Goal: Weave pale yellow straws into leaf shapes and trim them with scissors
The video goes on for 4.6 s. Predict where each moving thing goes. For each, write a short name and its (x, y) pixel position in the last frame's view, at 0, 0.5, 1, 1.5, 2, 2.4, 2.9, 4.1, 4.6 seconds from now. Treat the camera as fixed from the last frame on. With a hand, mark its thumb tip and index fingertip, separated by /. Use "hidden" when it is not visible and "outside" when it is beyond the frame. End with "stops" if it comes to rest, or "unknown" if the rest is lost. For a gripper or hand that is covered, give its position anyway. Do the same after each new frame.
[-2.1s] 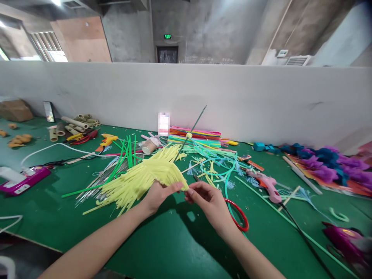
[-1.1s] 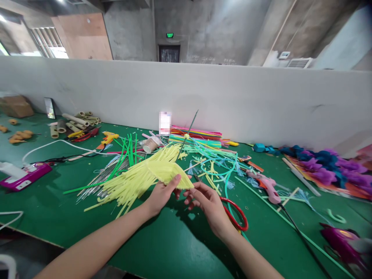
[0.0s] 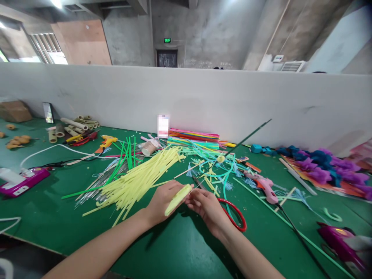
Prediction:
pale yellow woven leaf on green stem: (178, 199) (174, 191) (171, 181) stops
left hand: (186, 197)/(193, 192) (185, 192)/(191, 187) (182, 185)/(187, 181) (184, 185)/(188, 179) (184, 185)/(189, 180) (183, 183)/(187, 178) (183, 183)/(187, 179) (183, 183)/(186, 181) (186, 187)/(187, 182)

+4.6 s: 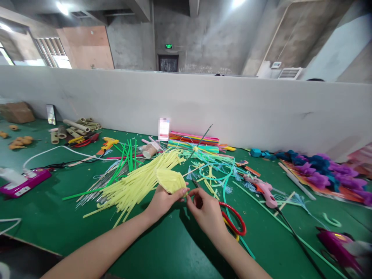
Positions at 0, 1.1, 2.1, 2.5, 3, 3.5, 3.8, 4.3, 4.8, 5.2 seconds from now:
pale yellow woven leaf on green stem: (171, 181) (171, 186) (169, 180) (169, 180) (169, 179) (159, 169) (162, 170) stops
scissors with red and yellow handles: (223, 211) (223, 211) (223, 211) (223, 211) (223, 211) (215, 208) (213, 206) (212, 200) (202, 205) (203, 206)
left hand: (187, 190)/(187, 185) (188, 190)/(189, 187) (185, 186)/(184, 184) (185, 187)/(183, 184) (185, 188)/(183, 185) (175, 176)/(174, 174) (175, 175)/(175, 176) (174, 173)/(176, 176) (174, 177)/(176, 178) (173, 178)/(176, 179)
right hand: (189, 197)/(189, 200) (191, 195)/(189, 194) (190, 195)/(190, 199) (190, 200)/(187, 199) (189, 200)/(186, 199) (224, 218)/(216, 204) (218, 212)/(211, 196) (201, 212)/(209, 187) (201, 211)/(199, 196) (203, 212)/(199, 198)

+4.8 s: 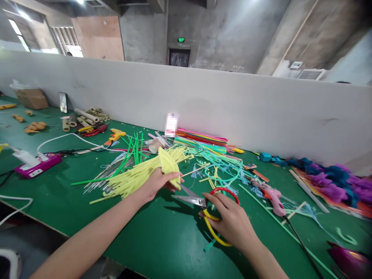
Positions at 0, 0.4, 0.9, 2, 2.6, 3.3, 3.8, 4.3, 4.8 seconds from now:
pale yellow woven leaf on green stem: (169, 166) (169, 167) (174, 172) (174, 173) (174, 172) (173, 171) (164, 157) (173, 165) (175, 168)
scissors with red and yellow handles: (208, 205) (208, 206) (208, 209) (203, 212) (200, 216) (225, 210) (222, 206) (229, 208) (229, 208)
left hand: (180, 174)/(182, 175) (180, 175)/(181, 176) (182, 183)/(185, 186) (182, 184)/(184, 186) (182, 184)/(183, 186) (181, 179)/(183, 182) (173, 162)/(179, 161) (181, 170)/(187, 166) (183, 172)/(186, 164)
right hand: (205, 211)/(205, 195) (207, 212)/(204, 198) (211, 213)/(203, 199) (209, 214)/(206, 212) (195, 219)/(205, 218) (219, 208)/(231, 210) (227, 208)/(224, 203) (187, 194)/(183, 192) (190, 194)/(187, 192)

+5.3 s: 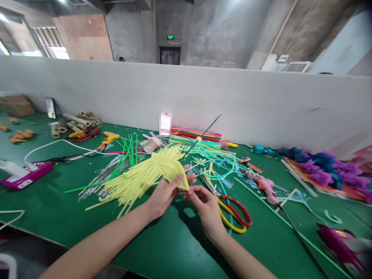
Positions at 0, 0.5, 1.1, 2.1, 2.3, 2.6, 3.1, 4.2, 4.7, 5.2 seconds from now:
pale yellow woven leaf on green stem: (171, 168) (172, 171) (172, 172) (169, 170) (169, 170) (171, 176) (171, 179) (173, 172) (174, 192) (183, 176)
left hand: (185, 176)/(188, 168) (188, 182)/(191, 181) (189, 183)/(191, 183) (181, 172)/(185, 166) (182, 173)/(186, 166) (186, 179)/(188, 169) (187, 181)/(191, 171) (171, 164)/(177, 164) (182, 177)/(183, 188) (176, 173)/(175, 173)
right hand: (188, 191)/(187, 193) (188, 193)/(187, 191) (188, 194)/(187, 194) (191, 189)/(186, 188) (193, 188)/(189, 188) (197, 185)/(195, 187) (198, 187)/(194, 190) (195, 188)/(193, 181) (202, 179)/(188, 188) (204, 179)/(196, 179)

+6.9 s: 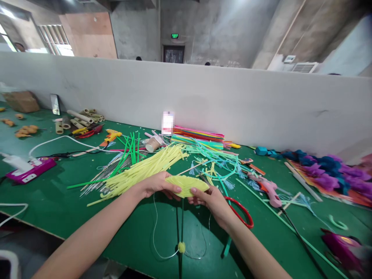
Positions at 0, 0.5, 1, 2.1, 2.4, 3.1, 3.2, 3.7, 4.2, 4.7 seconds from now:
left hand: (182, 192)/(184, 190) (183, 189)/(184, 188) (186, 188)/(185, 188) (190, 190)/(183, 191) (189, 189)/(183, 190) (187, 191)/(187, 189) (187, 196)/(187, 188) (188, 201)/(191, 178) (188, 197)/(191, 179) (185, 185)/(188, 178)
right hand: (192, 188)/(188, 190) (193, 186)/(189, 189) (191, 185)/(189, 188) (191, 186)/(190, 190) (193, 185)/(191, 191) (193, 190)/(192, 190) (193, 193)/(193, 189) (194, 197)/(194, 182) (196, 200)/(195, 181) (200, 199)/(196, 176)

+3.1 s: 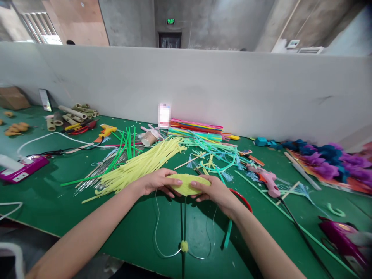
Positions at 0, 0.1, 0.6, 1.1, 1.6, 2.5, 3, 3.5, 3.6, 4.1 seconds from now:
pale yellow woven leaf on green stem: (187, 184) (187, 184) (187, 181) (188, 182) (187, 182) (181, 166) (151, 215) (189, 172) (189, 171) (187, 167)
left hand: (184, 185)/(184, 182) (184, 190)/(184, 182) (185, 195)/(188, 172) (185, 191)/(188, 173) (182, 179)/(185, 172) (172, 165)/(174, 158) (175, 169)/(177, 168) (178, 177)/(180, 176) (178, 176)/(180, 176) (175, 169)/(175, 171)
right hand: (190, 183)/(189, 183) (190, 187)/(190, 183) (191, 191)/(192, 176) (193, 193)/(193, 175) (197, 193)/(193, 169) (219, 166)/(204, 165) (182, 186)/(174, 186) (216, 169)/(215, 166) (216, 169)/(215, 166) (211, 171)/(208, 170)

